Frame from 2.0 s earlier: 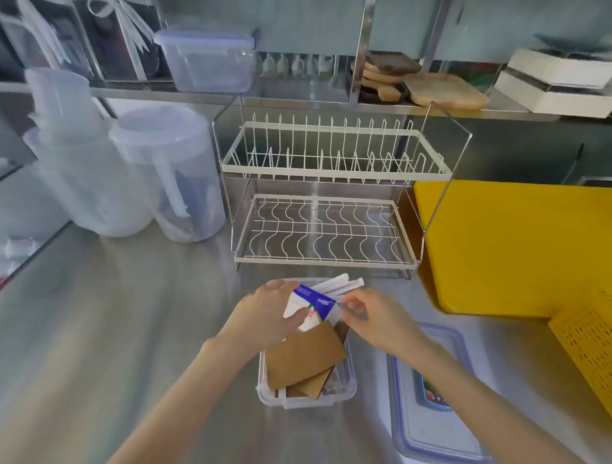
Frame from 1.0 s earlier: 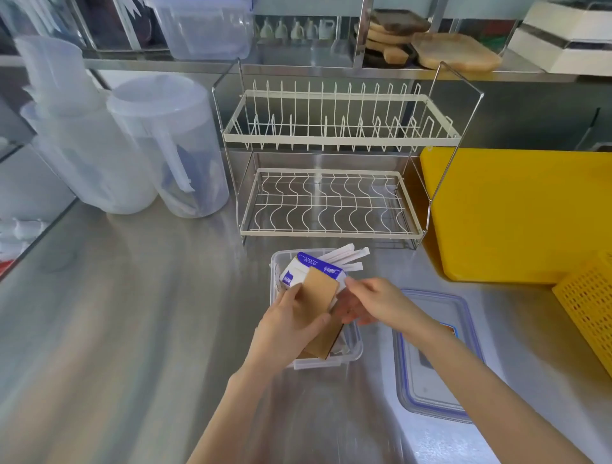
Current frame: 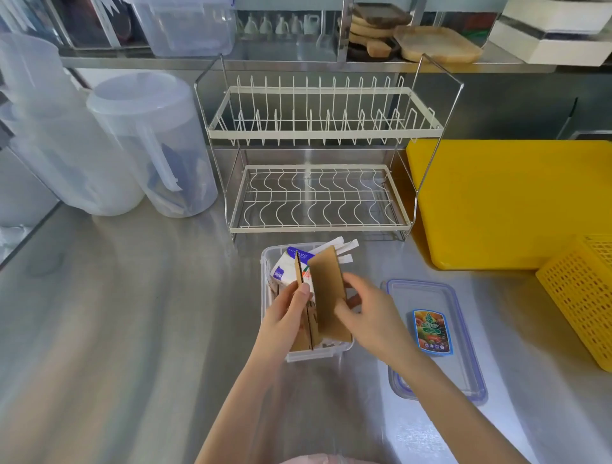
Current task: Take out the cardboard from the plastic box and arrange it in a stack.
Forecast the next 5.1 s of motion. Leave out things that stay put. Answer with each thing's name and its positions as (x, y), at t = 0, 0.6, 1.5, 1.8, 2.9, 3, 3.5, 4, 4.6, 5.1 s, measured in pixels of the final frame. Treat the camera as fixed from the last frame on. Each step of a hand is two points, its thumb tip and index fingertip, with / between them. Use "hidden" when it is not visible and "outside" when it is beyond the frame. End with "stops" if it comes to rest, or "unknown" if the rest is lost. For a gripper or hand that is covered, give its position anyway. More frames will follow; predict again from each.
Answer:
brown cardboard sleeves: (320, 301) (260, 300) (246, 308) (251, 307) (287, 300) (280, 300) (285, 305) (286, 309) (288, 312) (283, 311)
left hand: (305, 282)/(317, 281) (271, 284)/(285, 293) (258, 302)/(267, 302) (264, 302)/(276, 303) (291, 292)/(303, 290) (294, 296)/(308, 292) (281, 296)/(304, 296) (266, 288)/(299, 294) (282, 301)/(295, 294) (277, 300)/(275, 290)
right hand: (333, 295)/(327, 271) (306, 295)/(288, 295) (300, 308)/(304, 307) (330, 295)/(330, 302) (292, 308)/(308, 304) (282, 313)/(303, 312) (296, 311)/(308, 305) (295, 311)/(306, 290) (302, 306)/(313, 285) (329, 292)/(334, 282)

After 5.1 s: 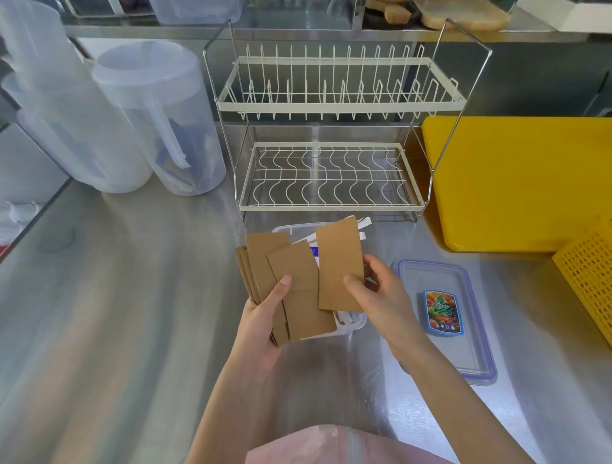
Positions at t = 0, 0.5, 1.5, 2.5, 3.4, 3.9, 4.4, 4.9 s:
brown cardboard sleeves: (296, 287) (284, 286) (312, 279) (326, 311) (315, 342) (271, 299) (272, 298) (298, 271)
left hand: (289, 277)/(286, 267) (293, 278)/(296, 270) (305, 275)/(308, 279) (328, 309)/(336, 298) (332, 310)/(340, 293) (272, 274)/(255, 257) (275, 272)/(262, 257) (302, 250)/(292, 248)
right hand: (341, 270)/(347, 260) (305, 299)/(306, 262) (339, 269)/(348, 262) (318, 258)/(325, 234) (302, 278)/(292, 262) (267, 332)/(279, 276) (263, 317)/(279, 277) (312, 261)/(316, 254)

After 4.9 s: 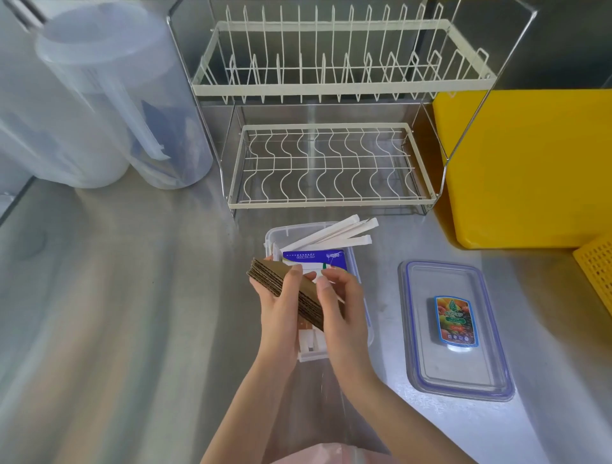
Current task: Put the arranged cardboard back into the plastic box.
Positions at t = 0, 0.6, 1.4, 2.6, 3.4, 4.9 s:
brown cardboard sleeves: (296, 292) (307, 283) (379, 274) (360, 249) (412, 255) (426, 255)
blue and white tissue pack: (317, 261) (317, 261) (317, 261) (320, 255) (359, 267) (374, 277)
white paper-wrapped straws: (337, 234) (337, 234) (337, 234) hidden (347, 230) (299, 262)
left hand: (300, 266)/(288, 261) (327, 267)/(303, 257) (320, 287)/(309, 242) (326, 276)/(298, 235) (339, 258)/(329, 224) (319, 299)/(317, 295)
right hand: (312, 280)/(317, 273) (308, 301)/(311, 271) (363, 287)/(368, 271) (347, 251)/(349, 245) (401, 252)/(403, 248) (416, 251)/(417, 246)

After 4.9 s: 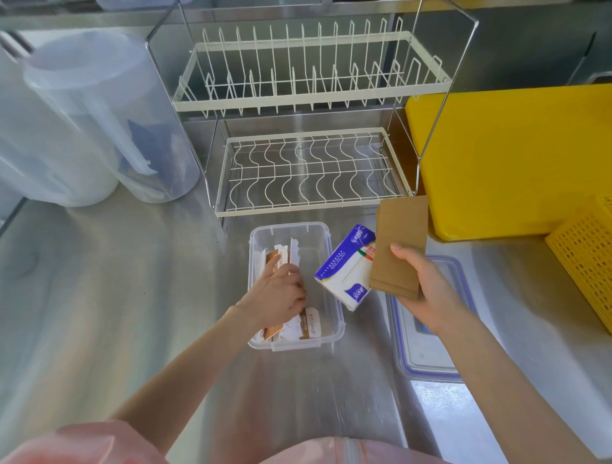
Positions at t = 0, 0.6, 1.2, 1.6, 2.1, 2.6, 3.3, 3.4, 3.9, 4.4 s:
brown cardboard sleeves: (400, 246) (350, 225) (317, 222) (291, 239) (292, 253) (312, 231) (300, 242) (301, 243) (307, 253) (303, 254)
blue and white tissue pack: (348, 267) (313, 261) (297, 265) (279, 275) (278, 278) (278, 292) stops
white paper-wrapped straws: (285, 263) (279, 260) (265, 250) (253, 254) (251, 254) (251, 304) stops
left hand: (306, 297)/(305, 295) (291, 291)/(300, 273) (294, 294)/(291, 265) (290, 294)/(284, 265) (286, 288)/(280, 268) (297, 249)/(276, 231) (307, 212)/(292, 205) (302, 214)/(288, 206) (323, 227)/(293, 216) (288, 245)/(281, 224)
right hand: (390, 243)/(392, 238) (338, 229)/(337, 228) (312, 235)/(311, 237) (295, 252)/(300, 254) (307, 261)/(307, 257) (304, 246)/(301, 247) (325, 226)/(305, 229) (313, 228)/(295, 233) (305, 266)/(315, 237) (309, 261)/(318, 257)

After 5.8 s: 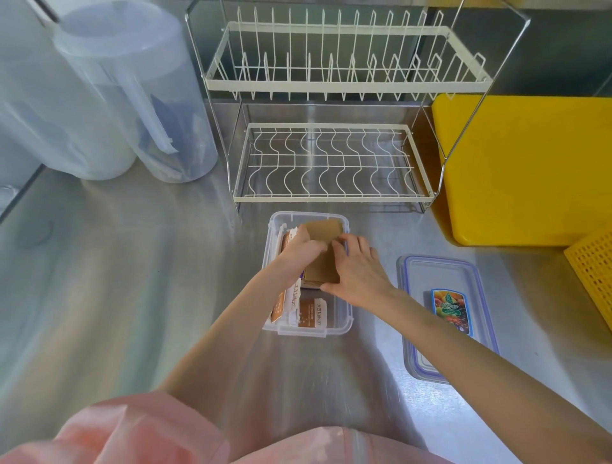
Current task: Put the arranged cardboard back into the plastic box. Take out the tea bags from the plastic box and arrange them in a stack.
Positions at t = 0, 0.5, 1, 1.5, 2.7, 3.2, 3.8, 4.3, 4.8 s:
brown and white tea bags: (312, 313) (312, 313) (302, 312) (305, 309) (319, 281) (259, 291) (250, 310) (245, 297) (268, 295)
left hand: (325, 244)/(317, 234) (286, 282)/(281, 263) (280, 292)/(276, 284) (262, 263)/(261, 271) (306, 286)/(327, 272) (253, 278)/(265, 273) (249, 301)/(256, 292) (244, 285)/(245, 283) (264, 280)/(275, 272)
right hand: (318, 283)/(332, 243) (321, 295)/(321, 301) (316, 310)/(312, 309) (316, 295)/(312, 296) (317, 272)/(310, 287) (306, 283)/(297, 298) (299, 291)/(304, 291) (310, 264)/(310, 266) (279, 252)/(276, 258)

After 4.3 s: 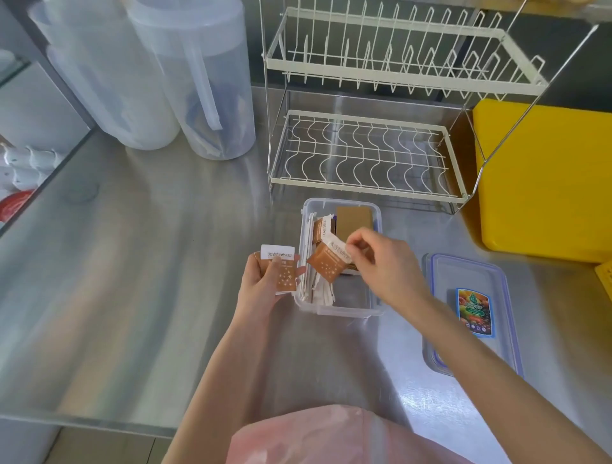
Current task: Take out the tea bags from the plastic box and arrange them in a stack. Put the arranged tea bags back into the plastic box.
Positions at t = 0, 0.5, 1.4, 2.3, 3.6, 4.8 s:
brown and white tea bags: (279, 269) (303, 268) (287, 260) (296, 252) (312, 257) (355, 290)
left hand: (279, 258)/(281, 256) (301, 254)/(312, 248) (289, 252)/(292, 243) (306, 242)/(303, 228) (307, 234)/(315, 228) (364, 288)/(359, 273)
right hand: (347, 244)/(346, 246) (318, 230)/(314, 235) (326, 214)/(327, 210) (321, 231)/(319, 237) (304, 259)/(314, 246) (351, 256)/(345, 265)

